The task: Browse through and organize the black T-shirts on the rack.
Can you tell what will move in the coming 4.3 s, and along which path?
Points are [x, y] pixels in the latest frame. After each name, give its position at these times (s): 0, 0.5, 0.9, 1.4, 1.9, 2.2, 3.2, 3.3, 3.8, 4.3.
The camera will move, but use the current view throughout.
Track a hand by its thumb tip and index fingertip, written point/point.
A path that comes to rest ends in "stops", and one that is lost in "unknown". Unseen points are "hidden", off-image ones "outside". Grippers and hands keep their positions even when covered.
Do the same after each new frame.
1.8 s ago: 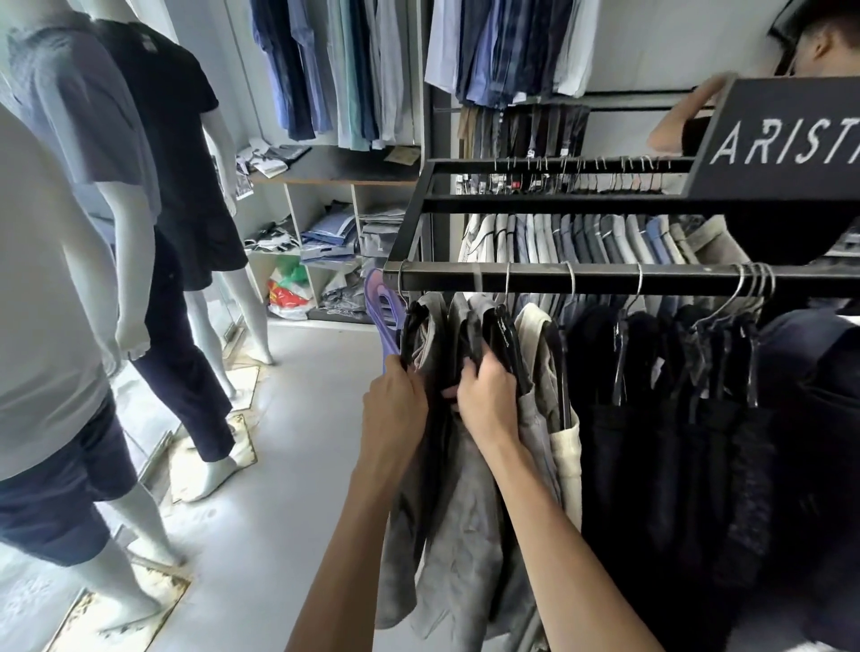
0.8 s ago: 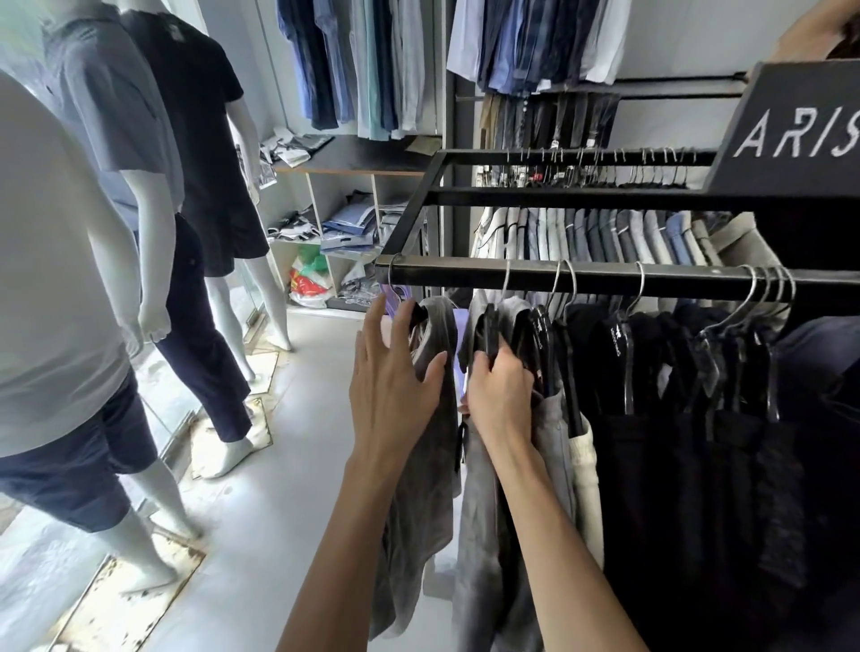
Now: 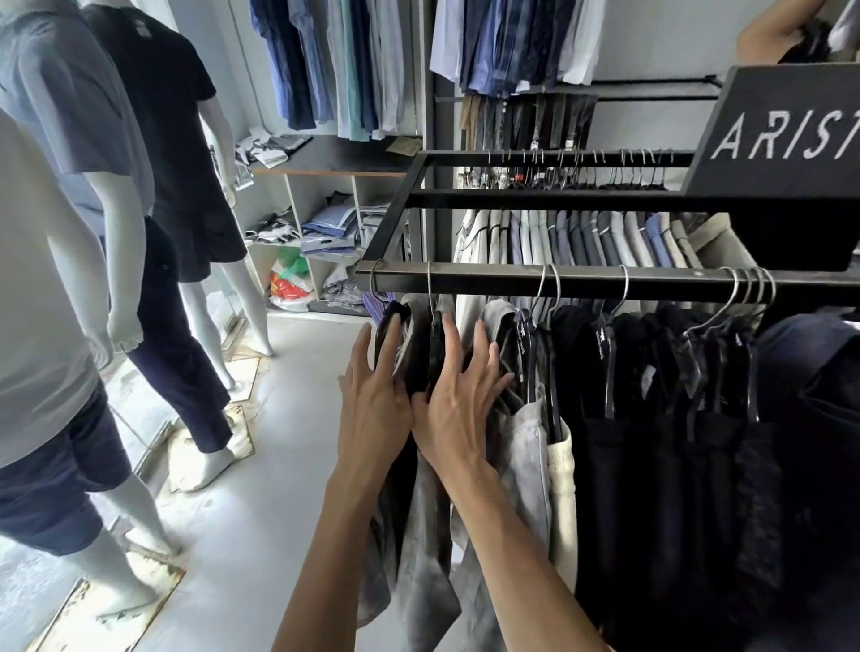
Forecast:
dark gray T-shirt: [380, 531] [353, 485] stops
gray T-shirt: [427, 524] [445, 519] [406, 491] stops
light gray T-shirt: [521, 477] [527, 555] [527, 517] [517, 527] [493, 521] [475, 522] [481, 521] [482, 519] [482, 536] [455, 490]
beige T-shirt: [562, 491] [562, 491] [559, 546] [550, 542] [547, 526] [536, 525] [520, 531] [516, 528] [530, 506] [530, 506]
black T-shirt with white marks: [607, 484] [607, 484] [607, 484] [607, 484] [607, 484] [607, 484] [607, 484] [607, 484] [607, 484] [611, 545]
left hand: [394, 390]/[394, 315] [437, 351]/[421, 306] [525, 368]/[497, 338] [534, 378]/[535, 362] [491, 366]/[489, 380] [495, 380]/[467, 348] [498, 383]/[490, 352] [497, 382]/[490, 353] [505, 365]/[475, 326] [634, 400]/[587, 344]
right hand: [421, 401]/[450, 319] [487, 355]/[478, 326] [540, 368]/[568, 320] [529, 370]/[548, 338] [536, 383]/[550, 335] [530, 378]/[545, 337] [534, 376]/[530, 347] [529, 381]/[520, 351] [605, 340]/[603, 310] [648, 398]/[657, 353]

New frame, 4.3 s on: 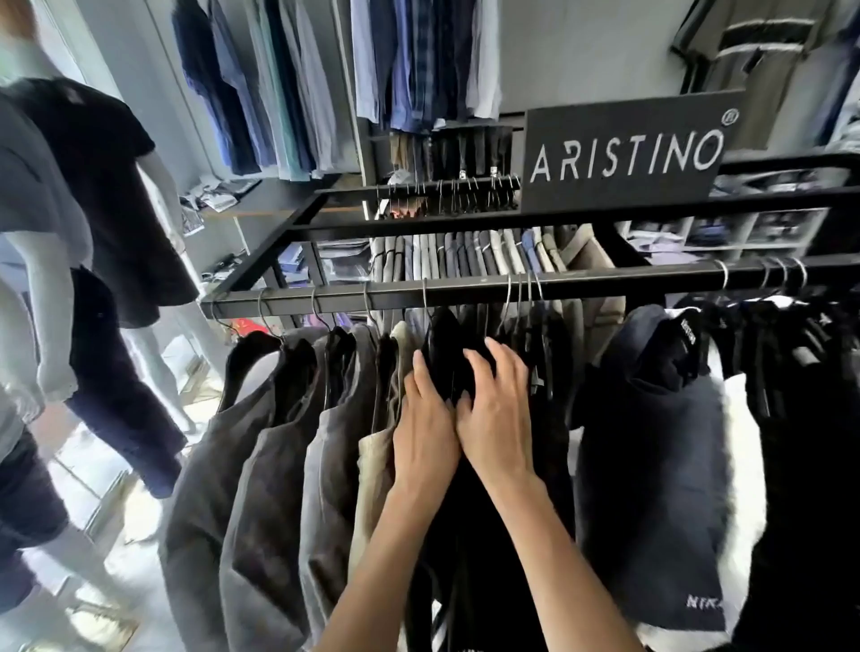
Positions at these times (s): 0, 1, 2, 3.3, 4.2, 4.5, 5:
black T-shirt with white marks: [437, 524] [428, 565] [431, 566] [431, 524] stops
black Nike T-shirt: [484, 538] [486, 579] [503, 580] [490, 631] [488, 523] stops
black T-shirt with hang tag: hidden hidden hidden [540, 606] [541, 569] [561, 586] [583, 606]
black T-shirt with striped cuff: hidden hidden hidden hidden [608, 566] [620, 553] [624, 560]
left hand: [456, 394]/[414, 349] [443, 419]/[417, 355] [430, 426]/[409, 358] [523, 398]/[513, 362] [525, 394]/[510, 400] [538, 402]/[505, 345] [562, 390]/[546, 351]
right hand: [472, 391]/[475, 352] [476, 423]/[481, 369] [488, 421]/[504, 361] [528, 403]/[543, 371] [578, 394]/[584, 395] [598, 394]/[608, 400] [592, 398]/[604, 394]

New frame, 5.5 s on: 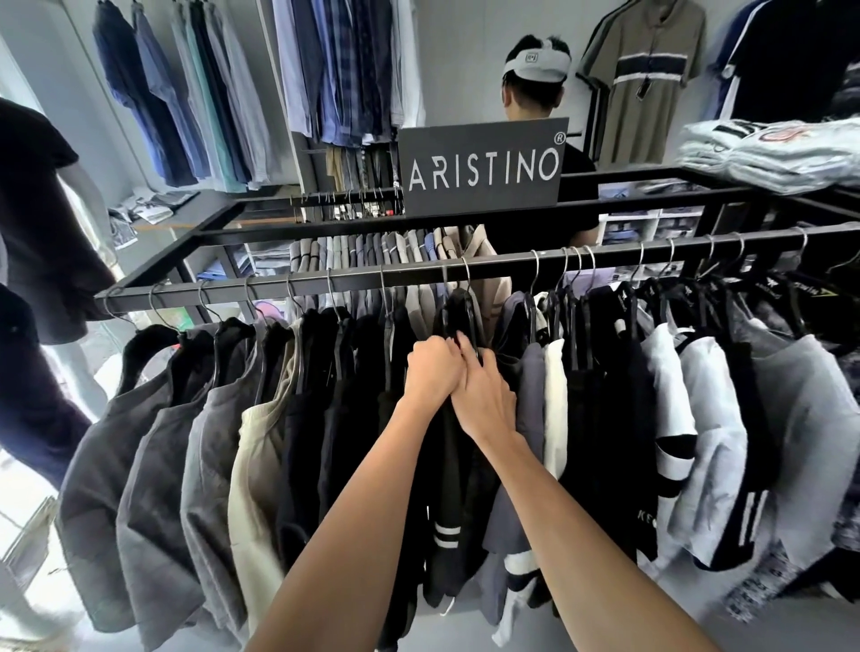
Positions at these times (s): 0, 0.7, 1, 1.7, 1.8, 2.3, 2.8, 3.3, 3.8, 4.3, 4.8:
black T-shirt with striped cuff: [447, 491] [427, 509] [428, 502] [421, 516] [441, 454] stops
black textured T-shirt: [477, 497] [475, 500] [477, 495] [468, 499] [472, 502] [481, 422] stops
slate gray Nike T-shirt: [527, 430] [527, 430] [527, 430] [528, 502] [529, 500] [528, 498] [533, 487] [531, 484] [550, 490] [561, 492] [556, 475]
cream T-shirt with black label: [555, 417] [555, 417] [555, 417] [555, 417] [556, 510] [560, 483] [571, 474] [566, 474] [591, 459] [620, 434] [640, 452]
left hand: [447, 340]/[443, 360] [447, 369]/[418, 323] [441, 380]/[419, 332] [452, 365]/[440, 323] [472, 355]/[467, 322] [551, 347]/[532, 349] [546, 354]/[518, 315] [538, 363]/[529, 320] [547, 365]/[540, 310] [552, 360]/[543, 309] [565, 338]/[544, 293]
right hand: [456, 360]/[461, 330] [468, 375]/[481, 343] [492, 368]/[503, 341] [483, 357]/[500, 323] [506, 348]/[522, 314] [551, 355]/[558, 327] [556, 369]/[575, 324] [559, 371]/[572, 328] [609, 357]/[618, 321] [665, 350]/[673, 316] [639, 316]/[657, 274]

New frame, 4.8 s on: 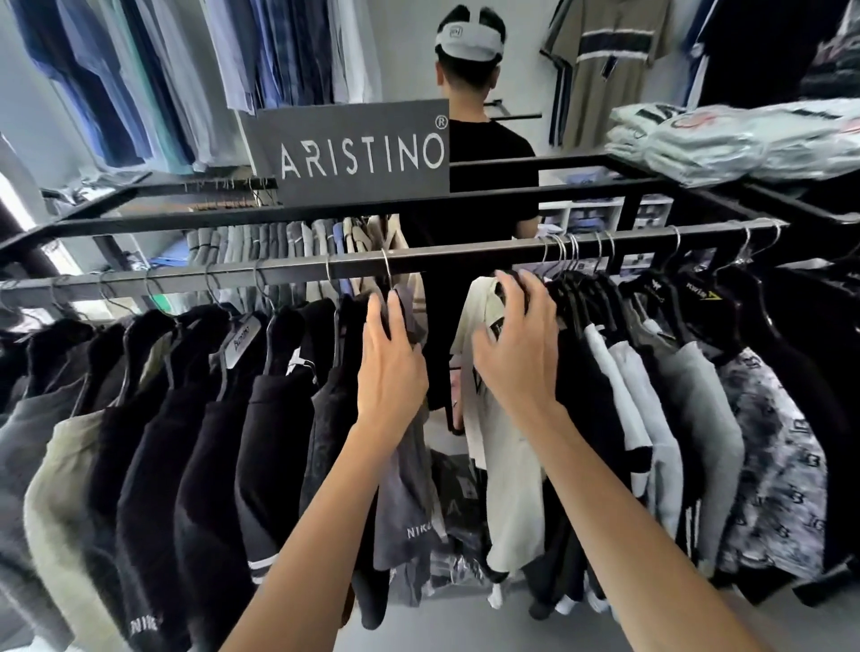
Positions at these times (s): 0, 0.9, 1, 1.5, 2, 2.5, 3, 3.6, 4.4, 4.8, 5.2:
black textured T-shirt: [331, 430] [335, 427] [361, 514] [320, 511] [298, 518] [308, 478] stops
slate gray Nike T-shirt: [406, 491] [397, 502] [413, 488] [391, 491] [363, 501] [361, 420] [369, 447] stops
cream T-shirt with black label: [508, 464] [507, 434] [507, 434] [507, 434] [507, 434] [499, 460] [507, 482] [485, 496] [420, 520] [429, 521] [436, 439]
plain black T-shirt: hidden [563, 447] [563, 447] [563, 447] [563, 447] [563, 447] [563, 447] [563, 447] [563, 447] [500, 486] [528, 486]
left hand: [417, 345]/[390, 297] [411, 374]/[394, 337] [386, 362]/[380, 341] [319, 371]/[303, 312] [317, 382]/[299, 314] [426, 347]/[421, 323] [547, 373]/[533, 359] [502, 372]/[471, 337] [438, 389]/[409, 359] [450, 356]/[424, 316] [539, 342]/[524, 330]
right hand: [487, 323]/[505, 277] [388, 331]/[393, 317] [396, 330]/[396, 317] [391, 361]/[403, 315] [359, 358]/[377, 313] [490, 306]/[503, 277] [516, 334]/[536, 296] [480, 331]/[487, 294] [416, 341]/[432, 299] [475, 310]/[474, 296] [541, 339]/[548, 303]

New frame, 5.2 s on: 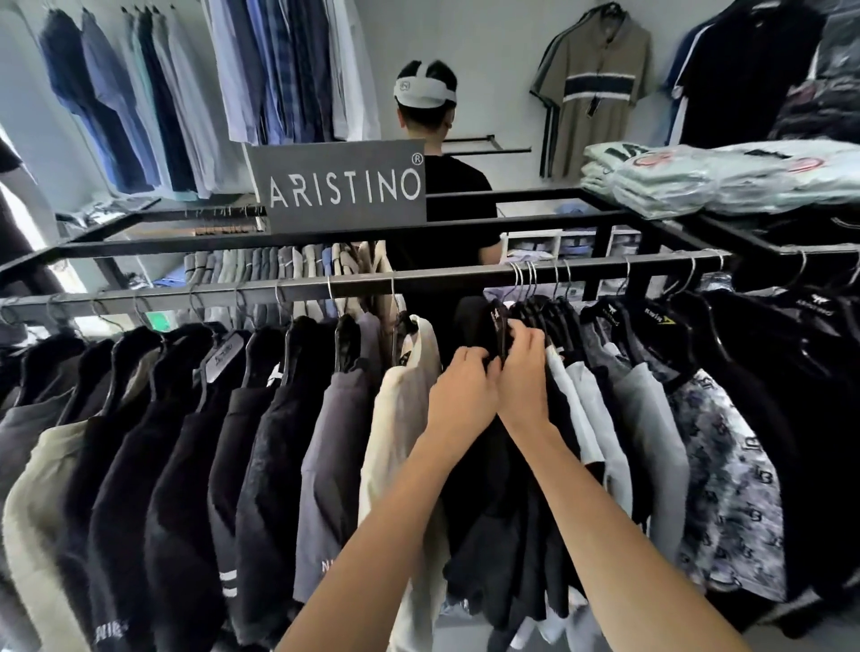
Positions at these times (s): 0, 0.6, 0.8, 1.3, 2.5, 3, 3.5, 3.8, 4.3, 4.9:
plain black T-shirt: [481, 497] [498, 487] [496, 484] [458, 493] [448, 439] stops
plain black T-shirt: hidden hidden hidden [516, 435] [489, 502] [527, 503] [511, 486] [507, 492] [486, 422] [486, 422]
black T-shirt with Nike swoosh: hidden hidden hidden hidden [564, 506] [571, 492] [563, 477] [556, 479] [555, 475] [536, 481]
white T-shirt with black logo: [575, 417] [575, 417] [575, 417] [575, 417] hidden [600, 495] [597, 491] [585, 488] [584, 468] [564, 468]
white T-shirt with dark collar: [605, 437] [605, 437] [605, 437] [605, 437] hidden hidden hidden hidden [610, 499] [594, 498]
left hand: [495, 360]/[485, 349] [518, 292]/[498, 261] [510, 282]/[500, 254] [446, 280]/[442, 261] [525, 365]/[502, 358] [500, 363]/[489, 374] [489, 362]/[477, 369] [488, 362]/[465, 344] [539, 335]/[530, 340] [508, 335]/[497, 335]
right hand: [503, 358]/[510, 324] [498, 361]/[512, 332] [497, 358]/[504, 331] [449, 357]/[451, 330] [525, 361]/[544, 333] [529, 361]/[550, 340] [529, 360]/[547, 350] [522, 362]/[543, 353] [551, 345]/[544, 343] [533, 356]/[541, 346]

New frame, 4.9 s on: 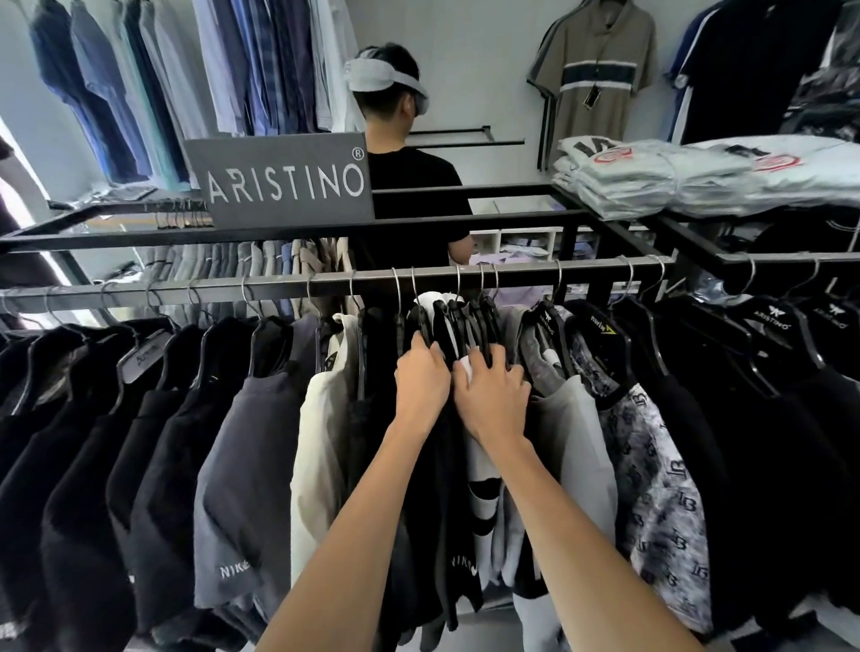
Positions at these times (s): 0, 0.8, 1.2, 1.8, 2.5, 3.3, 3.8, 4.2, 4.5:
black T-shirt with Nike swoosh: [450, 497] [455, 510] [452, 435] [452, 435] [452, 435] [469, 518] [483, 504] [445, 422] [445, 422]
white T-shirt with black logo: [482, 484] [476, 478] [481, 508] [533, 498] [538, 491] [506, 493] [529, 489] [521, 499] [509, 504]
white T-shirt with dark collar: [511, 518] [505, 516] [511, 513] [571, 472] [582, 468] [576, 430] [582, 487] [576, 486] [559, 504]
black T-shirt with three stripes: hidden [534, 533] [552, 551] [626, 519] [641, 510] [638, 434] stops
left hand: [433, 342]/[427, 341] [466, 331]/[462, 306] [482, 364]/[470, 333] [509, 361]/[492, 335] [504, 362]/[496, 338] [455, 368]/[453, 345] [465, 364]/[456, 340] [514, 356]/[479, 317] [515, 373]/[479, 333]
right hand: [460, 365]/[475, 354] [465, 361]/[472, 336] [491, 369]/[514, 349] [575, 354]/[589, 334] [573, 346]/[590, 328] [483, 374]/[492, 335] [566, 373]/[588, 325] [563, 355]/[567, 311] [535, 354]/[538, 319]

